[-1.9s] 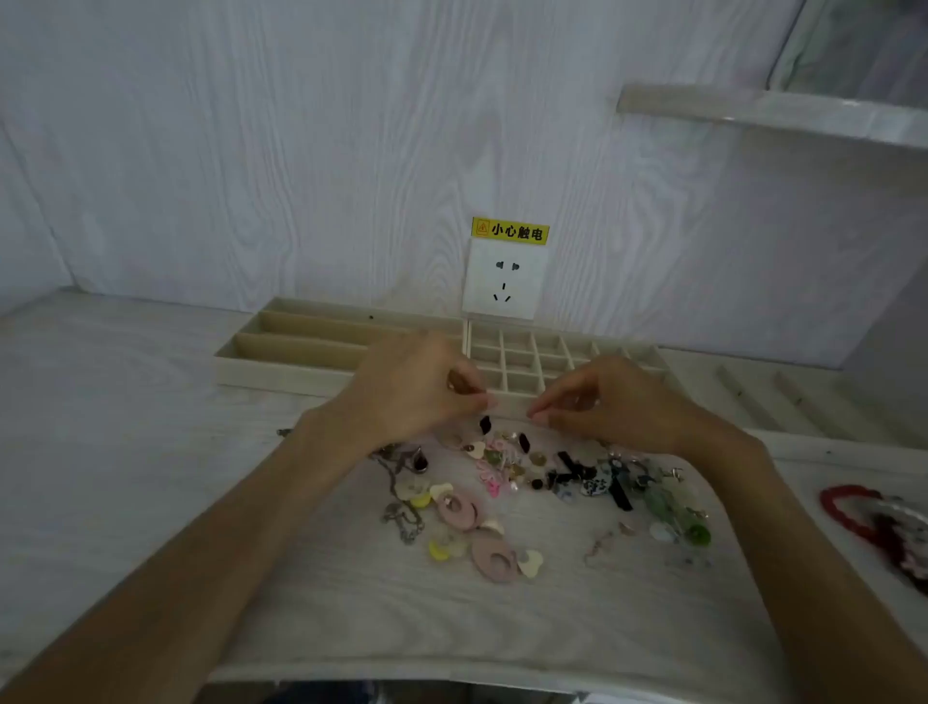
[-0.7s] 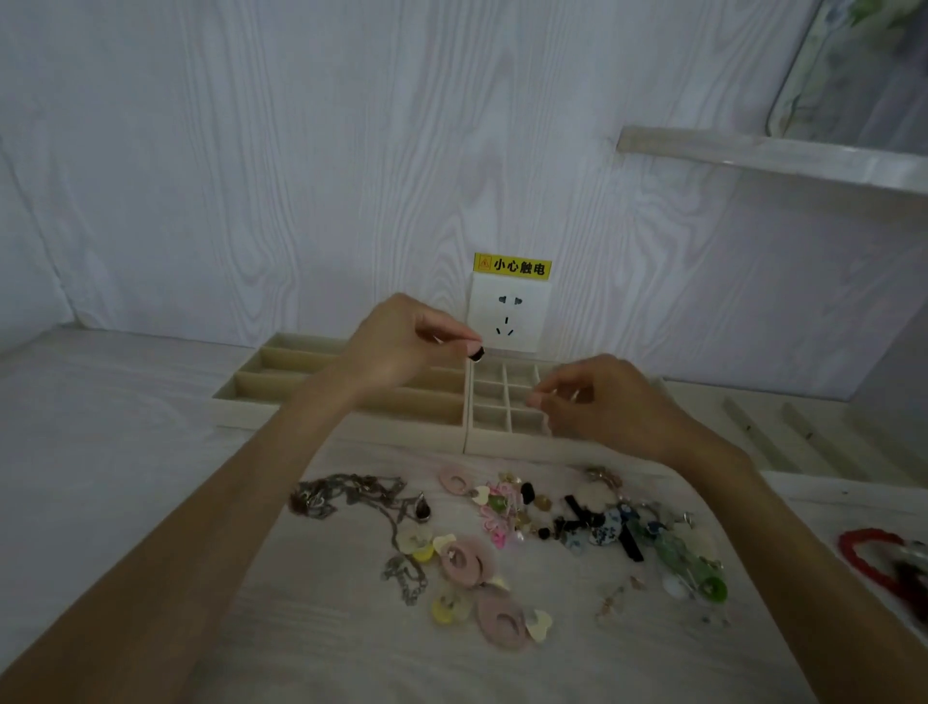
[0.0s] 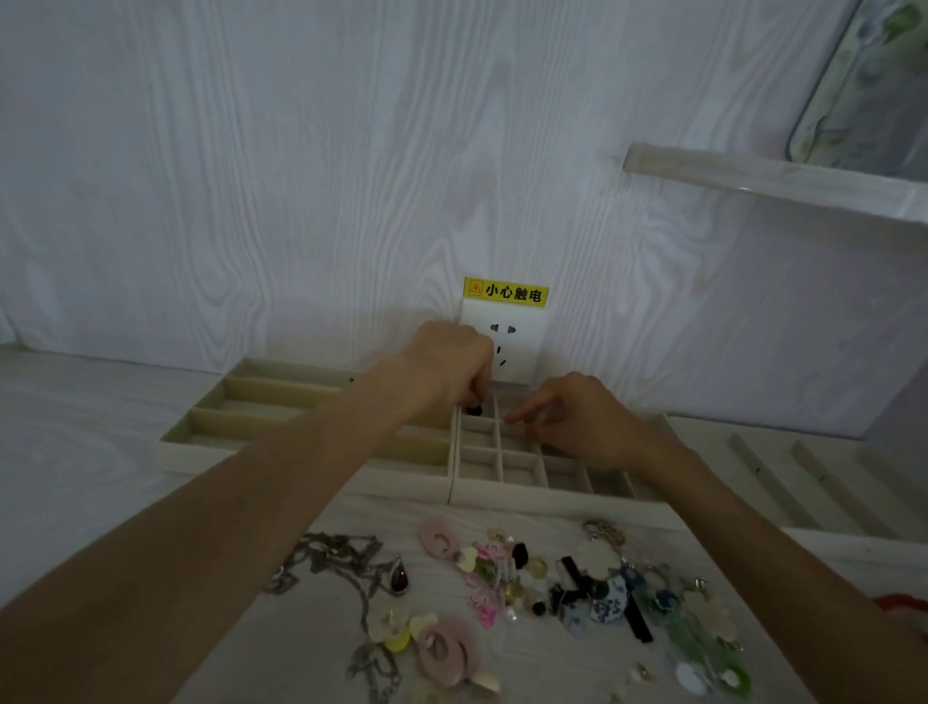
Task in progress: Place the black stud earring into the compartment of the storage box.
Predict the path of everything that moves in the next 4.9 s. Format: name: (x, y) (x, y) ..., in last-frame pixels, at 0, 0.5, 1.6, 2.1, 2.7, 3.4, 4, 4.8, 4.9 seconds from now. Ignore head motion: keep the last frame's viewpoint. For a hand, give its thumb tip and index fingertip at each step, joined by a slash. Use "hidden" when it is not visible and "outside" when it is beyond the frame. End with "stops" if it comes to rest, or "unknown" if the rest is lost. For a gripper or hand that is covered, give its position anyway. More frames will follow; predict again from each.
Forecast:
black stud earring: (519, 554) (519, 554) (544, 489) (470, 375) (477, 405) (478, 402) (503, 386) (488, 404) (486, 405)
left hand: (481, 397)/(490, 391) (480, 385)/(488, 381) (525, 520)/(545, 496) (467, 365)/(472, 365) (479, 397)/(483, 392) (490, 381)/(490, 380) (478, 387)/(484, 374) (474, 390)/(479, 388) (478, 384)/(473, 377)
right hand: (517, 433)/(502, 422) (526, 427)/(511, 418) (552, 517)/(546, 486) (501, 428)/(499, 419) (517, 456)/(500, 443) (482, 405)/(479, 400) (506, 383)/(508, 377) (489, 397)/(487, 393) (484, 401)/(483, 395)

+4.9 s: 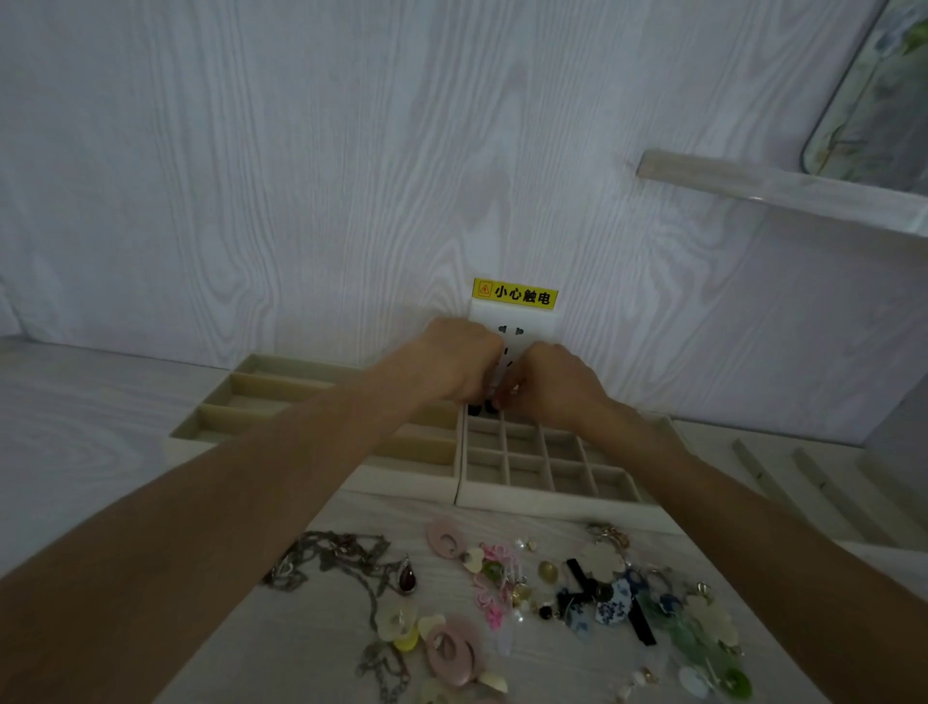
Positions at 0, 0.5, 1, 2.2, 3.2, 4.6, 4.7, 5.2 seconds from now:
round black and gold stud earring: (548, 572) (548, 572) (548, 572) (548, 572) (531, 479) (518, 400) (515, 409) (514, 413)
left hand: (485, 385)/(480, 378) (477, 388)/(478, 380) (474, 400)/(474, 394) (525, 525)/(535, 515) (535, 506)/(538, 474) (519, 391)/(524, 381) (511, 398)/(518, 393) (526, 391)/(528, 390)
right hand: (490, 402)/(489, 396) (483, 404)/(491, 392) (489, 403)/(491, 398) (552, 570)/(544, 557) (528, 491)/(529, 505) (518, 397)/(520, 394) (518, 406)/(516, 402) (516, 415)/(517, 412)

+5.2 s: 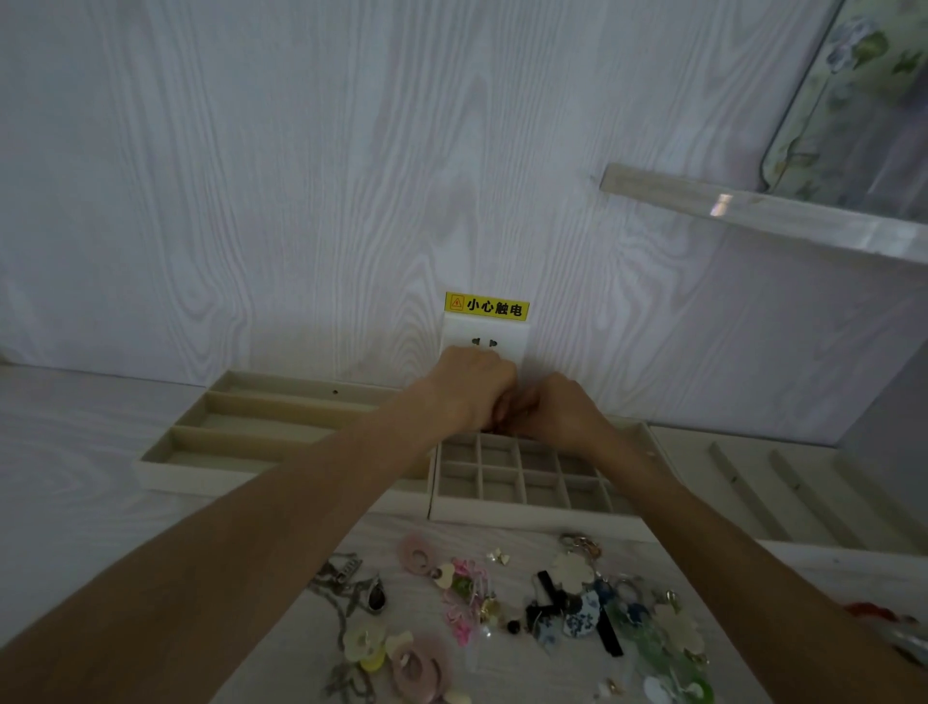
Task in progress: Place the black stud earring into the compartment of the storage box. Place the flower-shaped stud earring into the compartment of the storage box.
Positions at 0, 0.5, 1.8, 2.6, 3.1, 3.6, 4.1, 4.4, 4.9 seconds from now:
white flower earring with blue bead: (573, 570) (573, 570) (573, 570) (573, 570) (573, 570) (573, 570) (573, 570) (551, 571) (556, 578)
blue-patterned earring with black ribbon: (581, 613) (581, 613) (581, 613) (581, 613) (584, 605) (563, 523) (478, 487) (468, 482) (448, 558)
pink oval hoop earring: (415, 672) (415, 672) (413, 625) hidden hidden (404, 579) stops
left hand: (501, 401)/(504, 401) (494, 403)/(503, 406) (413, 588)/(431, 580) (433, 588)/(465, 587) (594, 630)/(612, 560) (573, 553)/(586, 536) (493, 519)/(509, 489) (486, 516)/(507, 492) (446, 588)/(479, 576)
right hand: (492, 426)/(494, 422) (523, 415)/(517, 414) (562, 573)/(531, 565) (711, 585)/(660, 579) (627, 655)/(641, 605) (726, 610)/(706, 596) (627, 557)/(608, 536) (554, 555)/(544, 537) (547, 596)/(543, 553)

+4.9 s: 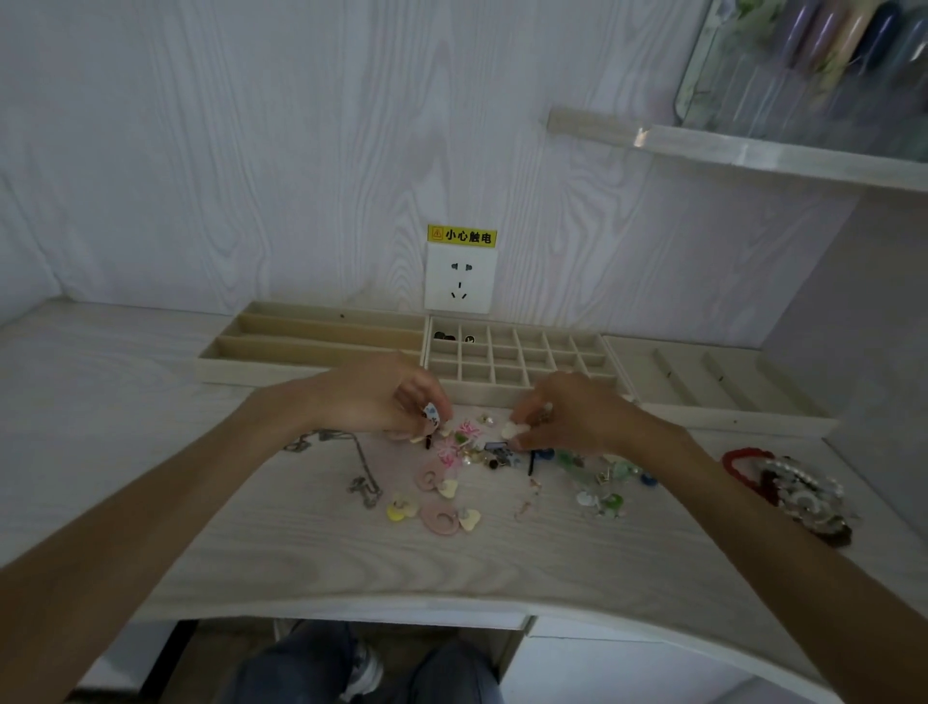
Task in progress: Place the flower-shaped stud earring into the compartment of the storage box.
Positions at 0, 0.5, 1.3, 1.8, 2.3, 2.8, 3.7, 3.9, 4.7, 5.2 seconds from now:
white flower earring with blue bead: (613, 452) (613, 452) (616, 450) (663, 464) (638, 406) (510, 343) (436, 330) (448, 336) (442, 352) (441, 354)
white flower earring with blue bead: (515, 431) (606, 375) hidden hidden hidden (501, 433) stops
blue-patterned earring with black ribbon: (432, 414) hidden hidden hidden (429, 438) stops
left hand: (431, 430)/(454, 422) (480, 418)/(498, 401) (546, 431)/(565, 412) (553, 436)/(562, 437) (551, 387)/(566, 387) (516, 336)/(521, 333) (440, 327)/(439, 320) (454, 335)/(451, 329) (444, 346)/(449, 343) (442, 346)/(442, 344)
right hand: (507, 442)/(507, 420) (604, 370)/(593, 356) (606, 450)/(613, 443) (684, 446)/(661, 441) (644, 371)/(619, 379) (522, 304)/(506, 303) (456, 321)/(461, 304) (451, 317)/(460, 304) (448, 335)/(446, 331) (446, 336)/(447, 333)

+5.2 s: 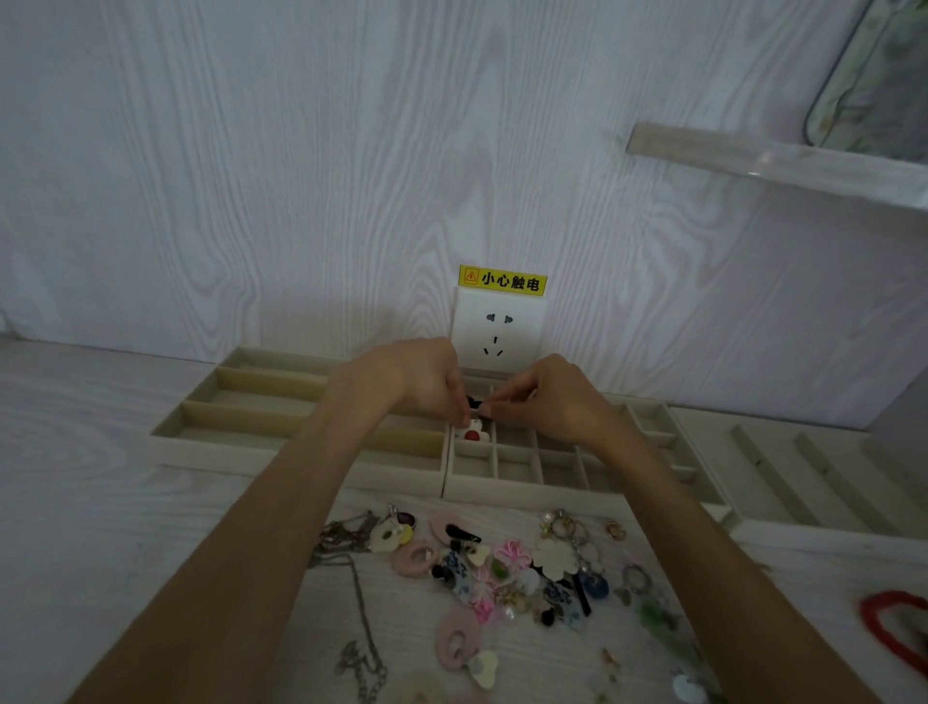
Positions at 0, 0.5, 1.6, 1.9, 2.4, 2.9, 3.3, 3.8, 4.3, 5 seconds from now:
white flower earring with blue bead: (555, 559) (555, 559) (555, 559) (555, 559) (560, 553) (570, 467) (500, 360) (477, 411) (472, 427) (472, 431)
left hand: (471, 419)/(470, 413) (472, 416)/(473, 407) (598, 505)/(600, 501) (542, 586)/(554, 539) (549, 555)/(562, 539) (560, 457)/(561, 454) (482, 356)/(493, 351) (477, 399)/(478, 392) (472, 406)/(475, 405) (472, 414)/(471, 414)
right hand: (477, 407)/(478, 400) (493, 390)/(486, 384) (720, 549)/(699, 540) (599, 573)/(573, 541) (569, 575)/(552, 550) (587, 460)/(567, 471) (514, 357)/(499, 361) (480, 402)/(483, 409) (479, 417)/(477, 407) (528, 419)/(515, 403)

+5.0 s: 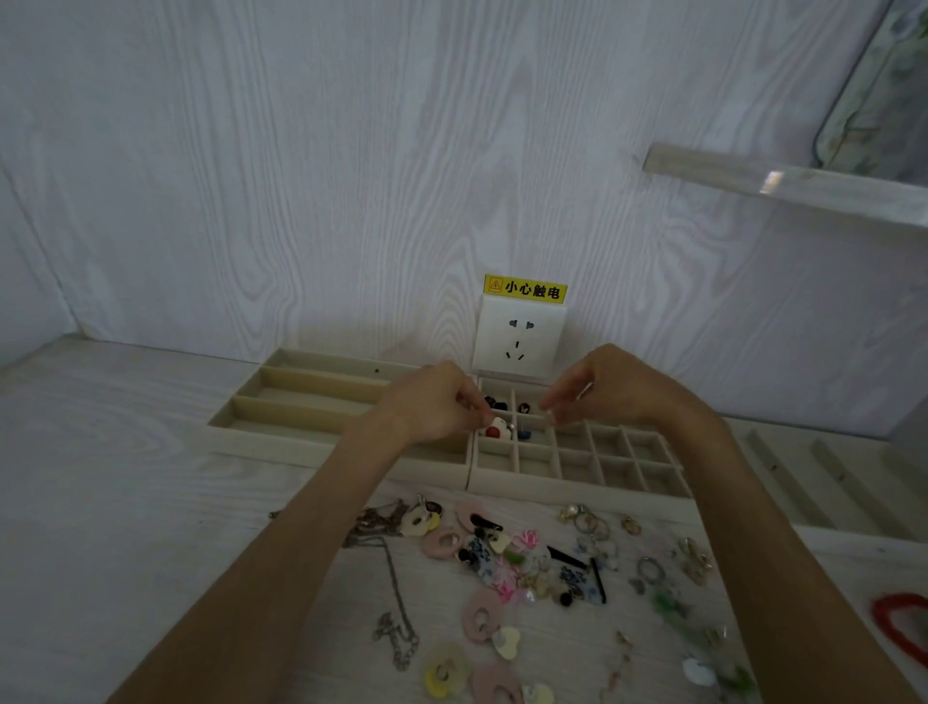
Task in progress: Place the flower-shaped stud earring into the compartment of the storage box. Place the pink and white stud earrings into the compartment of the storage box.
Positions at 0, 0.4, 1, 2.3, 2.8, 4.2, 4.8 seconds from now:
left hand: (494, 414)/(493, 413) (496, 415)/(494, 413) (495, 415)/(495, 415) (487, 397)/(492, 396) (485, 480)/(494, 479) (510, 549)/(533, 516) (564, 579)/(581, 568)
right hand: (547, 419)/(536, 404) (517, 431)/(519, 426) (506, 419)/(511, 411) (531, 406)/(538, 403) (618, 510)/(601, 501) (590, 595)/(574, 575) (598, 578)/(586, 571)

